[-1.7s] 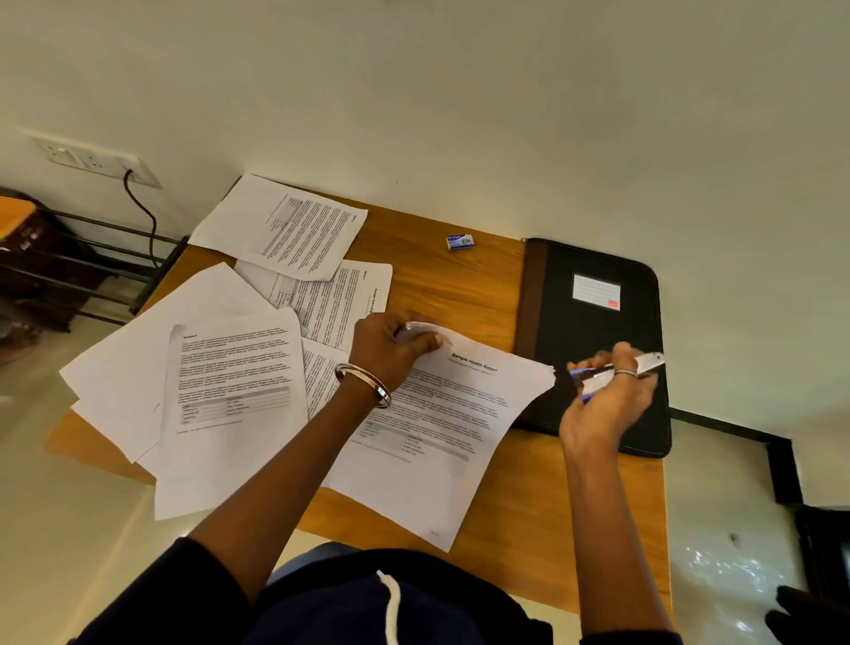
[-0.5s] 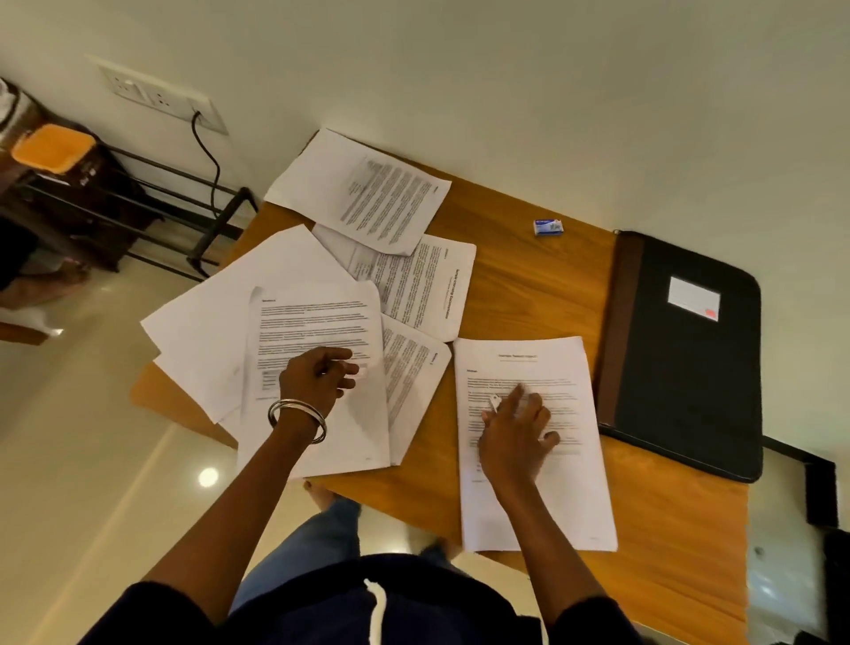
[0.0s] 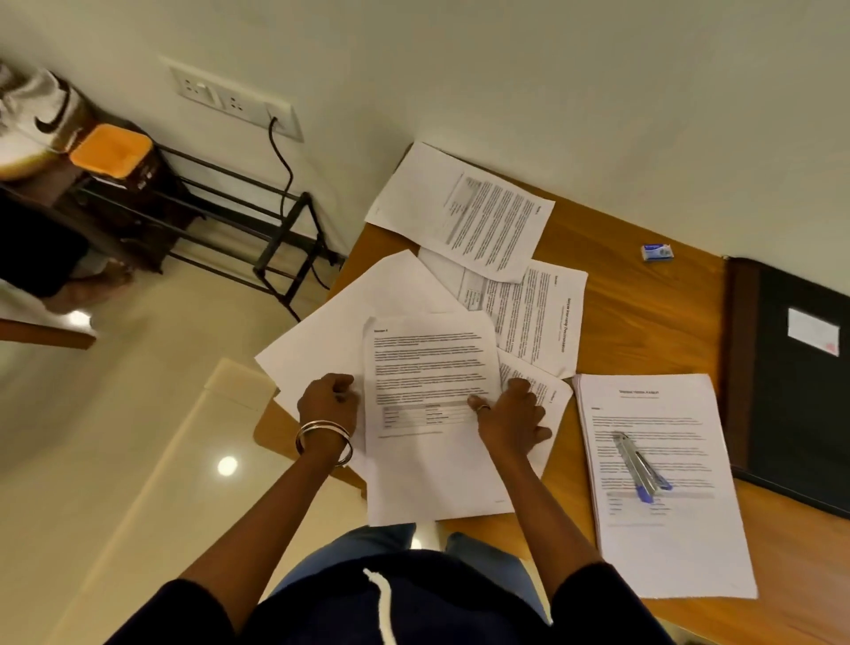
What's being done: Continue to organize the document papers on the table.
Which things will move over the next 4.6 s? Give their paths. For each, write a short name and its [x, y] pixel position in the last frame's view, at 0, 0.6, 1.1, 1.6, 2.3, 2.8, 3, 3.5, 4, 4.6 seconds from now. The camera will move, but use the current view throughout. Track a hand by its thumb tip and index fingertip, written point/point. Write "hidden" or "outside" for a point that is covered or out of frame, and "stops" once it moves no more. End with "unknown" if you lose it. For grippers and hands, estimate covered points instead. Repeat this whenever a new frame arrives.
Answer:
printed paper sheet: [436, 415] [509, 360] [495, 362] [493, 373] [588, 303] [553, 273] [554, 275] [608, 288] stops
printed paper sheet: [538, 406] [538, 406] [538, 406] [538, 406] [538, 406] [538, 406] [538, 406] [454, 382] [435, 359] [379, 331]
printed paper sheet: [339, 339] [339, 339] [339, 339] [339, 339] [359, 362] [351, 354] stops
left hand: [354, 393]/[350, 380] [373, 408]/[350, 386] [381, 413]/[357, 365] [383, 421]/[354, 369] [407, 403]/[393, 330] [420, 393]/[409, 325] [402, 380]/[397, 320] [399, 368]/[367, 323] [349, 300]/[343, 302] [298, 380]/[297, 371]
right hand: [475, 396]/[511, 388] [586, 321]/[603, 313] [431, 422]/[434, 385] [422, 468]/[418, 418] [627, 332]/[635, 329] [485, 313]/[510, 280] [461, 349]/[467, 289] [459, 360]/[460, 314] [487, 322]/[498, 299] [431, 340]/[472, 341]

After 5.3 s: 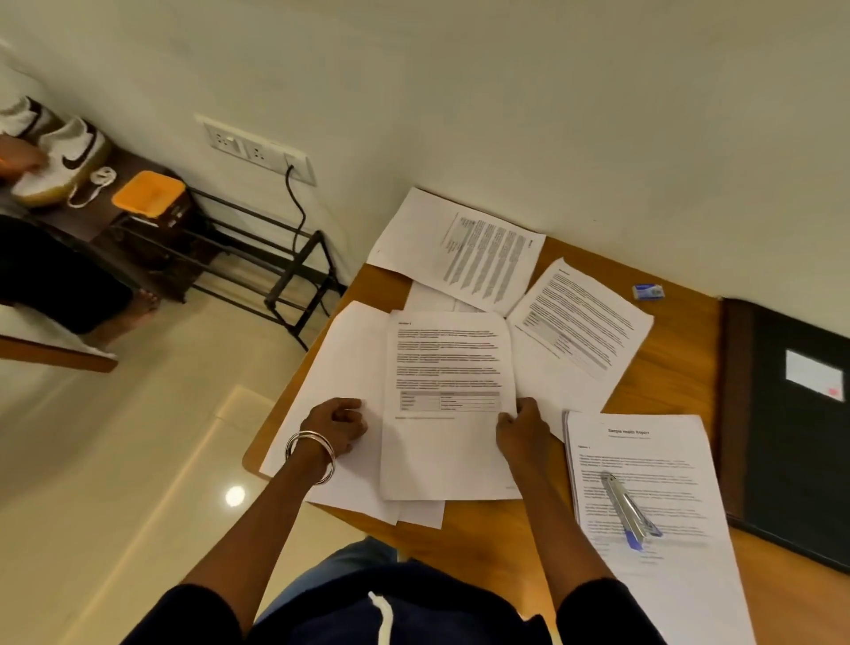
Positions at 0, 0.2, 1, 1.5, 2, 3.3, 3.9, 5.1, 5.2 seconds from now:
printed paper sheet: [449, 404] [449, 406] [501, 345] [526, 316] stops
printed paper sheet: [339, 399] [339, 399] [327, 401] [381, 300] [443, 387] [461, 340] [455, 314] stops
printed paper sheet: [421, 513] [421, 513] [421, 513] [421, 513] [421, 513] [346, 396] [260, 269] [419, 410] [425, 417]
left hand: [364, 427]/[361, 407] [358, 426]/[358, 406] [285, 402]/[257, 399] [448, 381]/[442, 356] [341, 446]/[348, 374] [340, 418]/[302, 371] [298, 316]/[290, 290] [362, 450]/[370, 379] [367, 432]/[359, 366]
right hand: [507, 412]/[513, 401] [507, 415]/[513, 404] [516, 379]/[537, 352] [439, 332]/[441, 309] [490, 395]/[504, 380] [442, 388]/[454, 359] [426, 373]/[437, 362] [463, 397]/[476, 385] [445, 396]/[463, 382]

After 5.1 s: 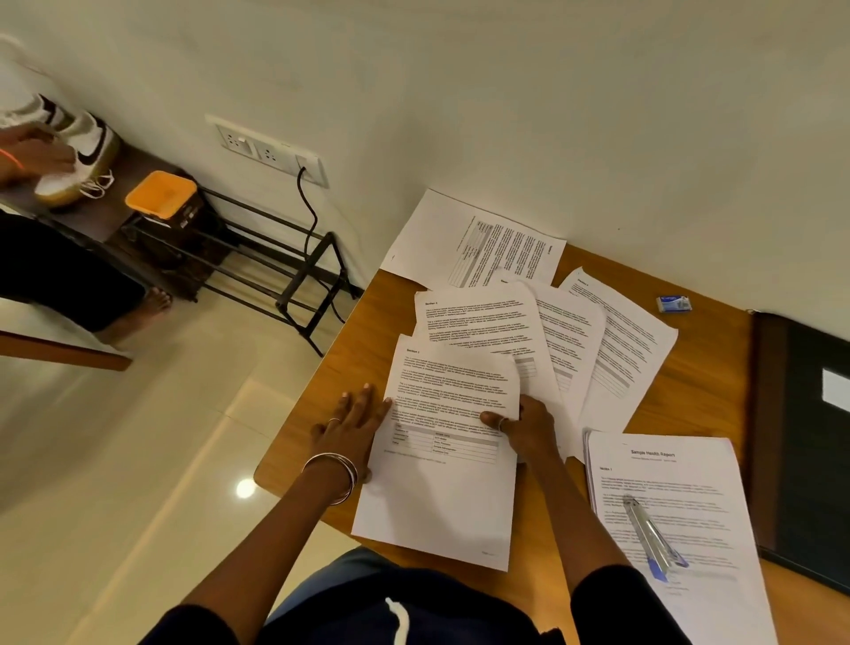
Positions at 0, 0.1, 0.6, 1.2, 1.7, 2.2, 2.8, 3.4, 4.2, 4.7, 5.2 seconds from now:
printed paper sheet: [564, 348] [564, 348] [564, 348] [528, 364] [524, 355] [426, 331] [361, 403] [354, 445] stops
printed paper sheet: [489, 343] [489, 343] [489, 343] [450, 418] [494, 444] stops
printed paper sheet: [442, 450] [450, 461] [380, 421] [319, 415] [326, 357] stops
printed paper sheet: [473, 245] [473, 245] [473, 245] [473, 245] [473, 245] [473, 245] [473, 245] [485, 236] [475, 343] [448, 344] [434, 296]
left hand: [375, 466]/[384, 392] [380, 447]/[372, 379] [342, 428]/[315, 379] [406, 474]/[410, 392] [405, 473]/[413, 393] [375, 350]/[362, 346] [377, 412]/[358, 359] [445, 362]/[444, 310] [456, 428]/[469, 402] [440, 403]/[451, 359] [450, 376]/[441, 337]
right hand: [479, 412]/[493, 400] [461, 413]/[479, 397] [477, 407]/[496, 378] [517, 411]/[546, 392] [572, 370]/[581, 367] [488, 354]/[490, 338] [561, 390]/[588, 373] [516, 319]/[521, 308] [570, 381]/[558, 369] [529, 356]/[532, 338] [576, 336]/[608, 331]

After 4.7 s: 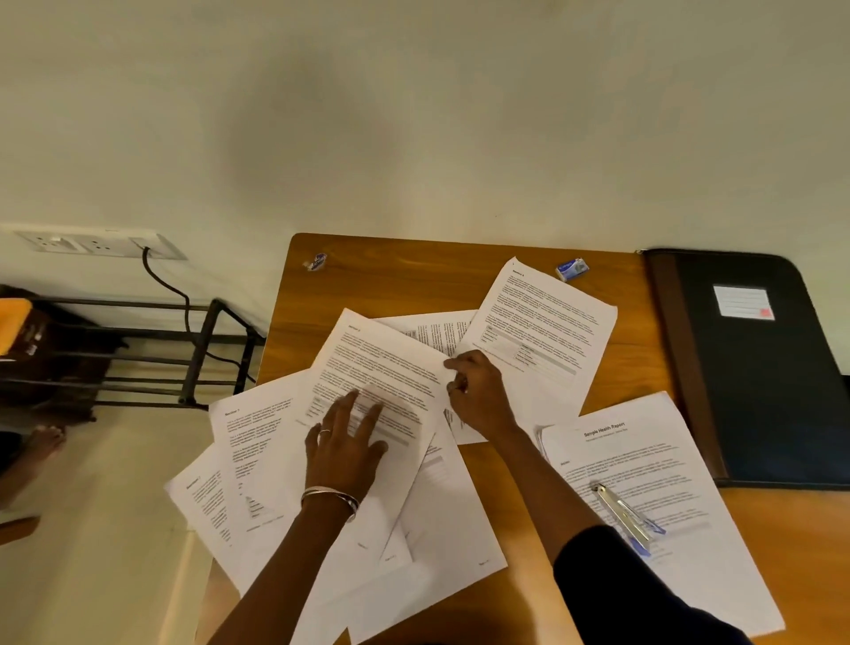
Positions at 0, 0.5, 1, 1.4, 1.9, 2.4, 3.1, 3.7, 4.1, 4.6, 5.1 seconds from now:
printed paper sheet: [534, 348] [528, 349] [529, 344] [615, 326] [665, 335] [590, 345] [469, 459] outside stops
printed paper sheet: [356, 419] [330, 368] [279, 472] stops
printed title page: [432, 339] [432, 339] [455, 355] [481, 370] [497, 317] [411, 243] [366, 411] [401, 495] [408, 551] [400, 559] [398, 553]
left hand: [381, 466]/[376, 414] [380, 435]/[358, 395] [443, 346]/[440, 319] [468, 359]/[463, 295] [478, 254]/[471, 252] [342, 224]/[344, 233] [284, 378]/[287, 374] [323, 414]/[319, 413] [316, 419]/[306, 418] [322, 421]/[309, 421] [327, 418]/[317, 419]
right hand: [453, 380]/[450, 359] [492, 340]/[520, 323] [554, 342]/[580, 350] [648, 353]/[672, 349] [689, 380]/[707, 381] [629, 363]/[640, 354] [479, 347]/[493, 345] [451, 373]/[458, 343] [447, 390]/[446, 360] [462, 370]/[458, 392] [460, 368]/[454, 389]

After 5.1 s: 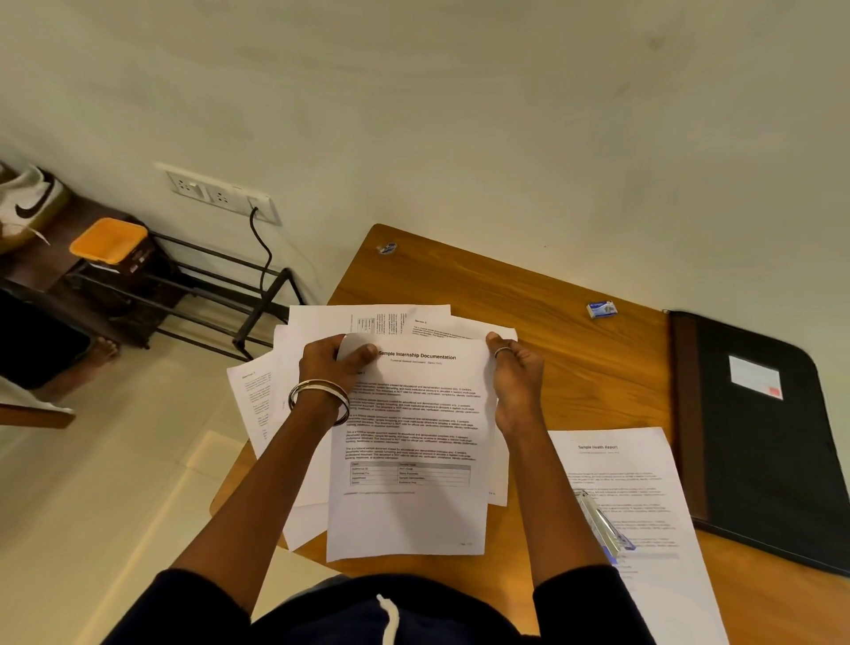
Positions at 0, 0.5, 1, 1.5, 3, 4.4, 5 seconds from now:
printed paper sheet: [361, 322] [361, 322] [361, 322] [361, 322] [361, 322] [367, 369] [337, 339]
printed title page: [409, 443] [414, 436] [409, 439] [413, 441] [418, 433] [302, 470] [271, 431]
left hand: [377, 342]/[367, 343] [379, 339]/[370, 340] [375, 339]/[366, 340] [375, 339]/[370, 341] [359, 351]/[368, 370] [231, 447]/[230, 444] [209, 400]/[210, 399]
right hand: [490, 334]/[482, 346] [495, 330]/[488, 345] [475, 342]/[484, 336] [486, 340]/[483, 342] [495, 362]/[494, 367] [393, 410]/[404, 400] [374, 398]/[395, 356]

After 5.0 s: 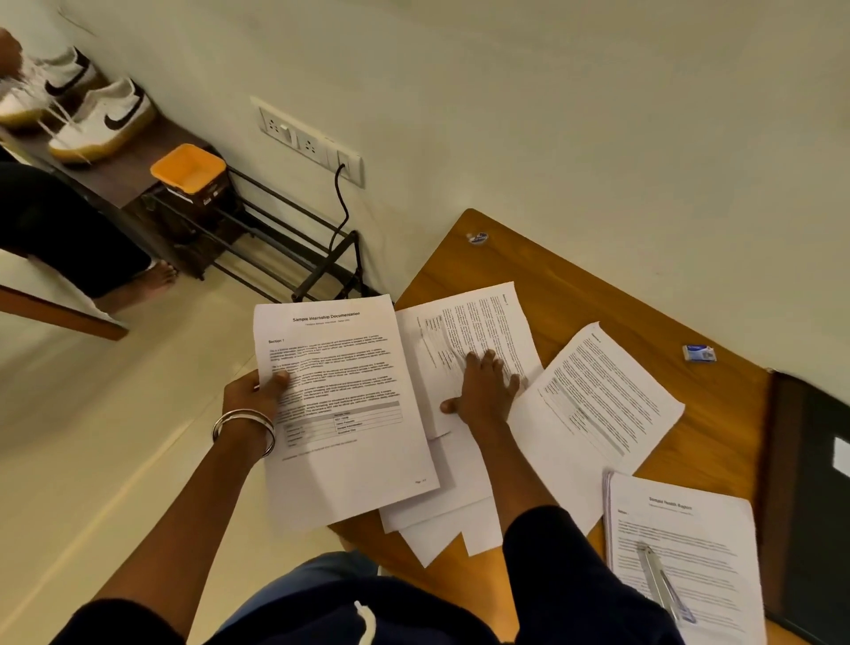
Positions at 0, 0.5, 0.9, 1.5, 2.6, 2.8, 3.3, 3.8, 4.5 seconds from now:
printed paper sheet: [445, 479] [445, 479] [445, 479] [445, 479] [440, 384] [449, 406] [447, 406] [581, 350] [565, 360]
printed paper sheet: [428, 539] [428, 539] [428, 539] [428, 539] [428, 539] [428, 539] [428, 539] [428, 539] [381, 451]
printed paper sheet: [465, 356] [456, 344] [468, 340] [548, 264] [562, 369] stops
printed title page: [341, 412] [334, 388] [357, 397] [365, 397] [288, 447] [305, 440] [301, 443] [300, 443] [243, 453]
left hand: [288, 370]/[287, 367] [282, 354]/[277, 353] [306, 358]/[303, 357] [315, 362]/[309, 360] [227, 418]/[222, 414] [242, 412]/[237, 407] [238, 416]/[232, 412] [242, 416]/[232, 413] [166, 442]/[160, 437]
right hand: [443, 397]/[472, 358] [482, 355]/[506, 342] [491, 370]/[530, 357] [581, 328]/[585, 332] [479, 373]/[482, 363] [484, 392]/[488, 386] [487, 391]/[488, 383] [574, 379]/[574, 382] [398, 414]/[440, 365]

